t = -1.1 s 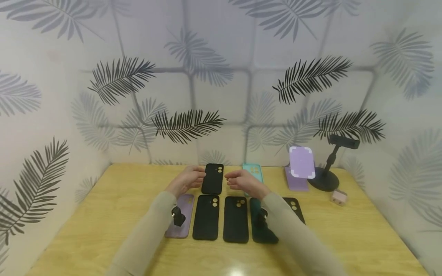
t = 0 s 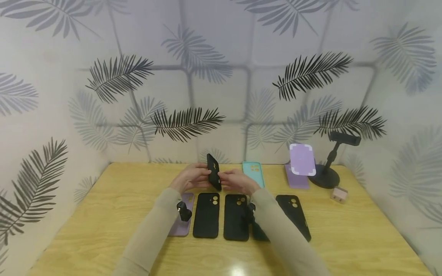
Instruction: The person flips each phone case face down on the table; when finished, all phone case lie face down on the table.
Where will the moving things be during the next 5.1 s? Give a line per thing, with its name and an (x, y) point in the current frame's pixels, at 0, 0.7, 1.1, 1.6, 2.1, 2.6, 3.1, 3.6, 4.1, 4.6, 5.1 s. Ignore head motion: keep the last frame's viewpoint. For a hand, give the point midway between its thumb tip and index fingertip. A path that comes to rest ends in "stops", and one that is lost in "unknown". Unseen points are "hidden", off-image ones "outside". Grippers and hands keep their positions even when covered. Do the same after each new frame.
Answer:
left hand: (212, 166) (216, 166) (214, 169) (209, 169) (206, 168) (206, 168) (213, 165) (229, 169) (239, 174) (241, 174) (240, 171)
right hand: (220, 171) (215, 169) (222, 168) (224, 173) (226, 177) (226, 177) (235, 173) (257, 176) (260, 179) stops

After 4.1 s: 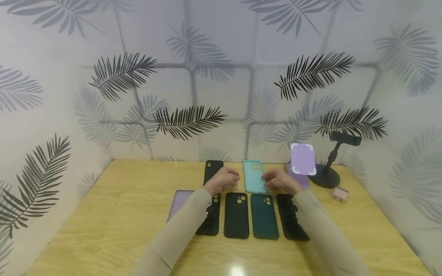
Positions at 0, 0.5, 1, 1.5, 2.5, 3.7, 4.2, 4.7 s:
light blue phone case: (255, 176) (254, 176) (252, 177) (250, 175) (247, 172) (250, 176) stops
left hand: (240, 173) (242, 173) (241, 170) (241, 169) (248, 167) (243, 170) (242, 171) (239, 170)
right hand: (261, 178) (261, 179) (258, 179) (256, 179) (248, 168) (257, 176) stops

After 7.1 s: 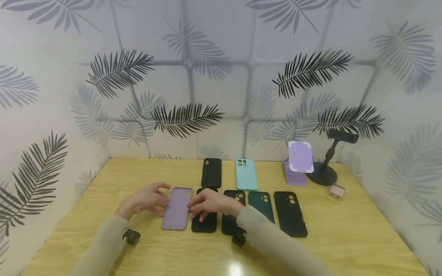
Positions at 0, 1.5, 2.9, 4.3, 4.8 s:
left hand: (176, 190) (189, 180) (182, 192) (203, 190) (203, 183)
right hand: (193, 203) (185, 199) (188, 200) (218, 201) (214, 198)

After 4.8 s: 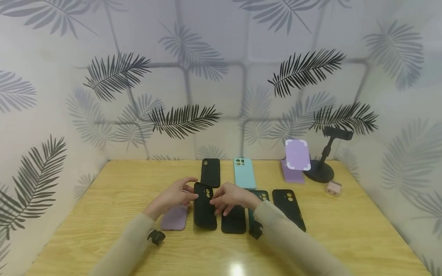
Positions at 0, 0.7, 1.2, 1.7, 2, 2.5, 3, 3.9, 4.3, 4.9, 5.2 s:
left hand: (201, 183) (210, 180) (211, 181) (210, 187) (208, 187) (202, 187) (200, 188) (222, 191) (226, 191) (224, 185) (224, 184)
right hand: (213, 198) (209, 196) (213, 191) (217, 187) (219, 189) (218, 192) (217, 196) (243, 193) (243, 194) (240, 195) (238, 197)

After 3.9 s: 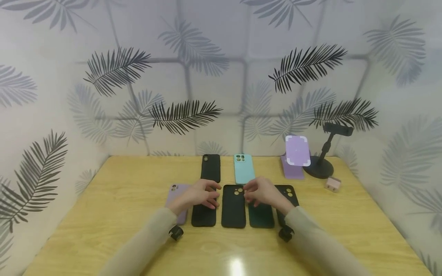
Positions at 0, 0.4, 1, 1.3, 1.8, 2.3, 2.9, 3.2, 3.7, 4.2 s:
left hand: (222, 187) (226, 187) (224, 181) (224, 180) (228, 181) (231, 180) (229, 183) stops
right hand: (243, 188) (242, 190) (240, 191) (238, 193) (233, 195) (229, 191) (237, 184) (240, 188) stops

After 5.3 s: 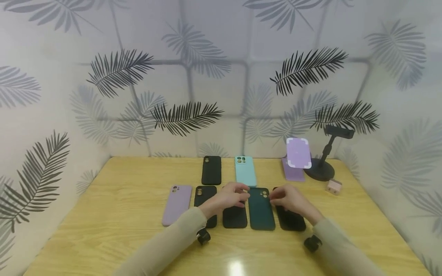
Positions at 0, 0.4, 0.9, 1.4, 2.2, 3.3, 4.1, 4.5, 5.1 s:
left hand: (248, 187) (252, 187) (249, 180) (249, 181) (253, 184) (253, 190) (252, 189) (251, 188) (260, 190)
right hand: (266, 195) (266, 197) (266, 196) (264, 195) (254, 188) (266, 190) (265, 194) (265, 191) (282, 194)

